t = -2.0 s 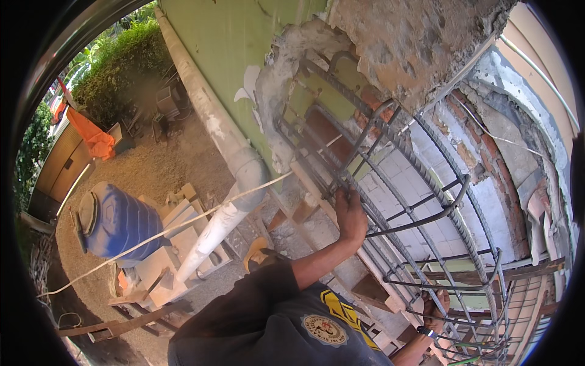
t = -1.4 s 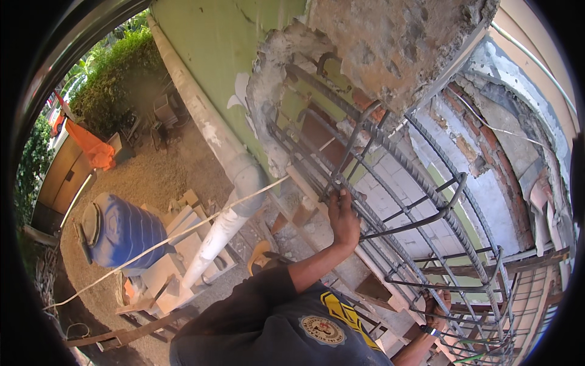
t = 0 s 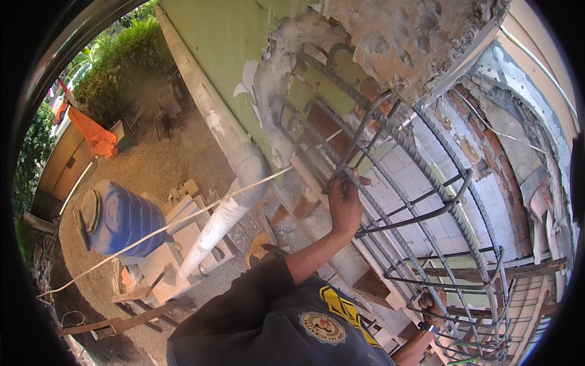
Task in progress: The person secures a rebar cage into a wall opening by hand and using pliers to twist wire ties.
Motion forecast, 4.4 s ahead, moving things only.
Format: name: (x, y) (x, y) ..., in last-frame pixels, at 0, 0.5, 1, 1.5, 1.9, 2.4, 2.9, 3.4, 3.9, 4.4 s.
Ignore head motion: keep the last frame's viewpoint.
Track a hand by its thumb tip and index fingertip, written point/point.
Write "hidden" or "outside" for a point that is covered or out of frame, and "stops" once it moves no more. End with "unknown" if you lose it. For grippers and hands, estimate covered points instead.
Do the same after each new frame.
hooked steel rebar rod: (377, 209) (374, 210) (374, 206) (378, 207) (368, 207) (367, 204) (364, 201) (367, 210) (371, 215) (372, 204)
left hand: (355, 170)/(361, 179) (351, 171)/(355, 166) (357, 178)/(361, 168) (358, 178)/(364, 168) (351, 182)/(356, 173) (352, 183)/(358, 177) (349, 183)/(354, 174) (347, 183)/(346, 166) (343, 179)/(348, 161) (348, 173)/(358, 174)
right hand: (438, 291)/(429, 294) (437, 292)/(427, 294) (433, 296)/(425, 293) (432, 298)/(425, 297) (425, 295)/(419, 295) (420, 287)/(416, 290) (421, 288)/(417, 291) (432, 294)/(426, 300) (443, 302)/(429, 303) (449, 297)/(431, 297)

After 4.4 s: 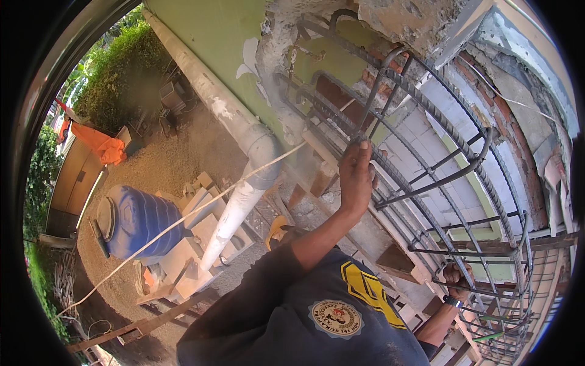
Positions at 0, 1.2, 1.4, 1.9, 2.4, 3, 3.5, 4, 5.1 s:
hooked steel rebar rod: (391, 174) (398, 173) (395, 172) (397, 185) (396, 183) (395, 173) (395, 174) (396, 175) (401, 178)
left hand: (364, 141)/(374, 143) (377, 141)/(383, 146) (376, 142)/(378, 140) (371, 142)/(371, 133) (372, 143)/(375, 142) (375, 144)/(382, 149) (374, 144)/(381, 149) (369, 142)/(375, 139) (381, 146)/(385, 139)

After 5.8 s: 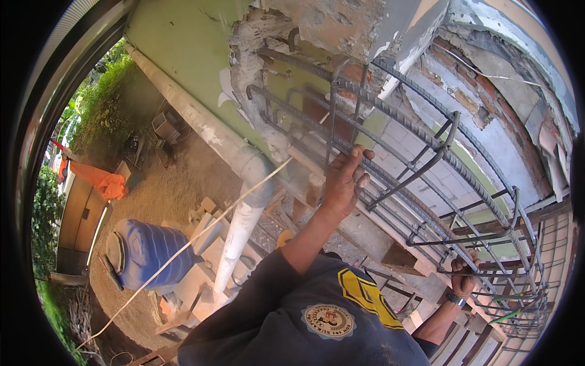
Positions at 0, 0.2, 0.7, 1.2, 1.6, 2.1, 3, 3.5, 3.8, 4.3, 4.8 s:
hooked steel rebar rod: (384, 178) (388, 187) (403, 200) (399, 194) (385, 173) (389, 166) (392, 173) (369, 173) (366, 170) (360, 169) (365, 172)
left hand: (354, 149)/(361, 150) (343, 146)/(350, 146) (334, 144)/(343, 142) (338, 145)/(347, 144) (352, 144)/(362, 143) (361, 139)/(373, 141) (356, 140)/(371, 152) (350, 146)/(364, 153) (349, 150)/(362, 155) (346, 155)/(357, 157) (247, 116)/(248, 116)
right hand: (481, 259)/(472, 250) (476, 266)/(471, 259) (473, 273)/(476, 258) (468, 268)/(477, 262) (464, 245)/(464, 243) (468, 242)/(468, 239) (463, 246)/(468, 246) (449, 247)/(463, 252) (452, 248)/(462, 255) (452, 245)/(461, 254) (459, 246)/(464, 252)

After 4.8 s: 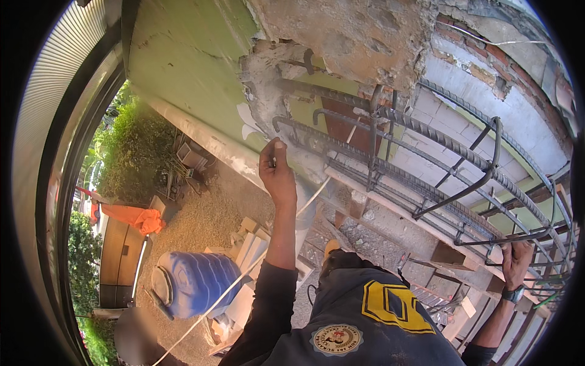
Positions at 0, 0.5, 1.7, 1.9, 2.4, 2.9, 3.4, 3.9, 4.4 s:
hooked steel rebar rod: (407, 178) (407, 179) (403, 171) (406, 174) (409, 173) (416, 165) (412, 150) (412, 167) (419, 183)
left hand: (280, 145)/(280, 142) (281, 119)/(296, 118) (299, 122)/(304, 122) (301, 121)/(305, 122) (301, 122)/(307, 120) (301, 118)/(308, 115) (305, 115)/(314, 113) (300, 128)/(306, 129) (326, 138)/(321, 124)
right hand: (504, 242)/(509, 246) (504, 247)/(511, 249) (505, 246)/(509, 242) (504, 245)/(508, 239) (510, 248)/(514, 240) (514, 242)/(519, 231) (513, 237)/(514, 235) (509, 239)/(511, 235) (504, 238)/(507, 243)

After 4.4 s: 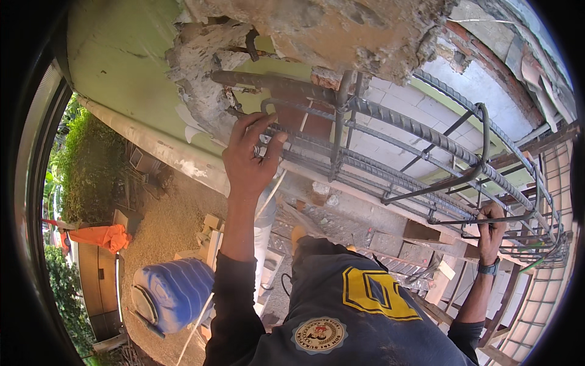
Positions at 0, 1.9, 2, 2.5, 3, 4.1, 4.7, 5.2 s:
hooked steel rebar rod: (388, 171) (387, 176) (387, 174) (389, 173) (381, 163) (418, 188) stops
left hand: (278, 133)/(270, 117) (302, 144)/(286, 128) (302, 143)/(287, 129) (306, 144)/(289, 128) (316, 149)/(292, 127) (286, 134)/(279, 121) (287, 129)/(276, 119) (436, 246)/(432, 246)
right hand: (481, 214)/(485, 218) (479, 209)/(483, 217) (480, 208)/(484, 217) (479, 207)/(483, 216) (482, 207)/(487, 216) (482, 206)/(476, 219) stops

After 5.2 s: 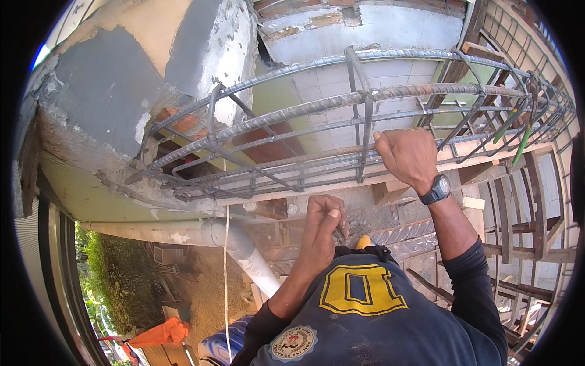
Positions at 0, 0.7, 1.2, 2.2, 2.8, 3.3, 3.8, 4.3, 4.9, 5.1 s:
hooked steel rebar rod: (297, 163) (266, 169) (271, 162) (294, 163) (293, 165) (297, 160) stops
thin wire tie: (340, 233) hidden hidden (330, 171) (337, 199) (345, 206) (341, 209) (379, 198) (403, 231) (390, 248)
left hand: (334, 206)/(338, 207) (328, 156)/(322, 147) (325, 140)/(321, 152) (318, 142)/(311, 153) (317, 141)/(312, 151) (319, 141)/(312, 151) (318, 141)/(311, 153) (316, 141)/(309, 153) stops
right hand: (380, 136)/(393, 149) (381, 131)/(395, 142) (384, 129)/(398, 139) (337, 179)/(336, 170) (357, 196)/(342, 194) (354, 201)/(343, 187) (346, 217)/(339, 205) (383, 204)/(378, 204) (416, 234)/(409, 233) (407, 236)/(402, 235)

